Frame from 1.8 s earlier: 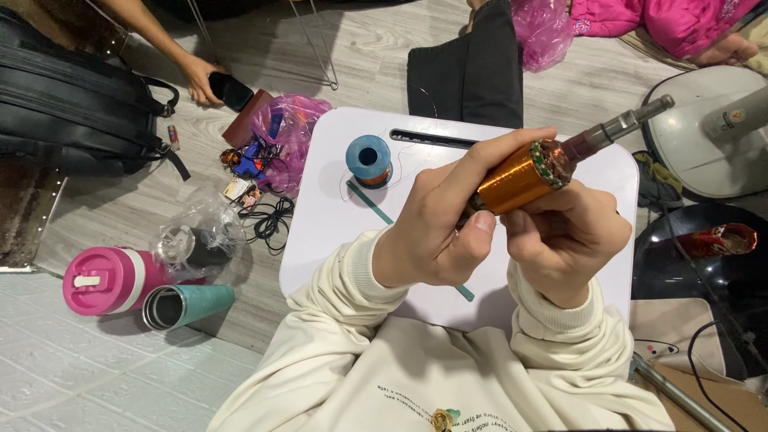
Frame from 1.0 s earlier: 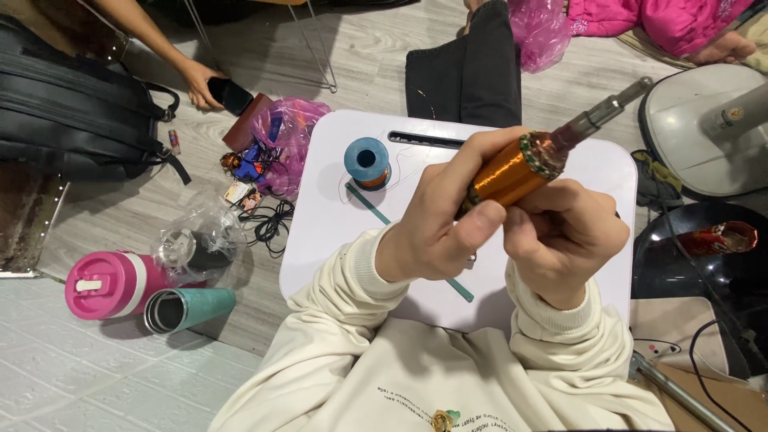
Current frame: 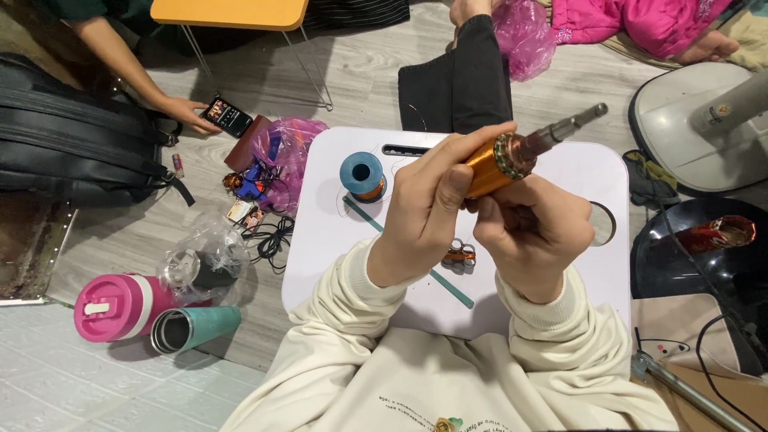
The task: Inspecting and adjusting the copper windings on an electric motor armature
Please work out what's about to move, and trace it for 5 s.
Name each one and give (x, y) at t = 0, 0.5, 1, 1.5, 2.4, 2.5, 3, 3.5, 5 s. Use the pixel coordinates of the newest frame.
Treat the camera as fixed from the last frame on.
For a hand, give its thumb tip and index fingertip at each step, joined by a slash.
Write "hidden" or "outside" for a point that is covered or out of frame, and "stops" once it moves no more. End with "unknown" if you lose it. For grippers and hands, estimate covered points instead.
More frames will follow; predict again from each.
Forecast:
copper-wound motor armature: (502, 162) (496, 159) (495, 159) (488, 163) (489, 164) (495, 160) (503, 150) (498, 155) (511, 148)
left hand: (459, 168)/(505, 130) (469, 193)/(496, 129) (478, 196)/(494, 132) (476, 201)/(492, 138) (468, 185)/(492, 150) (470, 178)/(497, 142) (478, 186)/(505, 114) (474, 188)/(498, 123) (475, 189)/(503, 121)
right hand: (491, 192)/(490, 196) (488, 191)/(492, 195) (484, 194)/(496, 205) (483, 198)/(494, 214) (489, 198)/(495, 211) (485, 191)/(493, 208) (496, 184)/(502, 193) (490, 190)/(498, 198) (509, 182)/(512, 188)

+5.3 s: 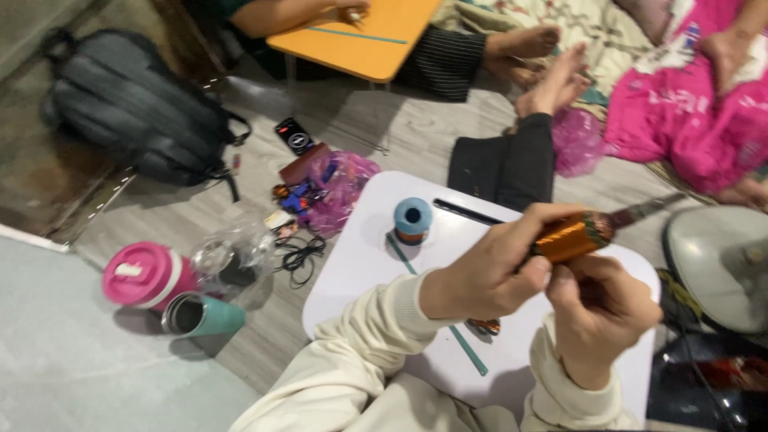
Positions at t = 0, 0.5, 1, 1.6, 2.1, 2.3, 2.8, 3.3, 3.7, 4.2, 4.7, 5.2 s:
copper-wound motor armature: (581, 234) (571, 239) (573, 236) (576, 233) (576, 231) (575, 230) (569, 233) (576, 227) (479, 213) (390, 240) (374, 244) (388, 261)
left hand: (549, 263)/(581, 207) (548, 265)/(580, 214) (549, 264)/(577, 211) (554, 269)/(573, 211) (547, 263)/(575, 208) (557, 265)/(578, 206) (532, 240)/(575, 211) (557, 255)/(578, 204) (455, 230)/(481, 207) (376, 243)/(395, 249) (355, 239)/(374, 250) (374, 269)/(392, 259)
right hand: (564, 263)/(565, 270) (553, 269)/(554, 273) (560, 262)/(563, 272) (563, 259)/(565, 274) (562, 259)/(564, 267) (558, 257)/(562, 269) (554, 262)/(558, 265) (558, 255)/(570, 274) (479, 245)/(495, 252) (396, 263)/(405, 264) (382, 265)/(390, 272) (397, 277)/(406, 278)

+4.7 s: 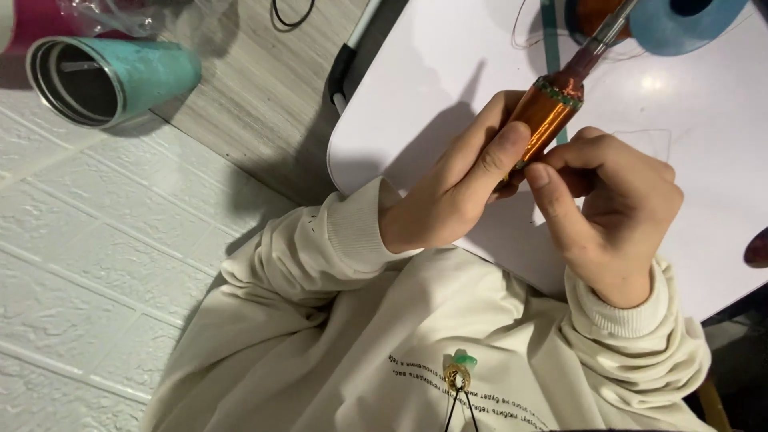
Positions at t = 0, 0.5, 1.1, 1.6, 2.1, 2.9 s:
copper-wound motor armature: (545, 114) (526, 114) (525, 121) stops
left hand: (526, 126)/(549, 146) (500, 142)/(532, 106) (494, 149)/(531, 109) (503, 166)/(537, 118) (503, 153)/(532, 123) (502, 166)/(527, 135)
right hand: (534, 161)/(544, 176) (531, 154)/(552, 164) (532, 163)/(546, 170) (528, 162)/(539, 174) (520, 164)/(527, 173) (525, 163)/(532, 175)

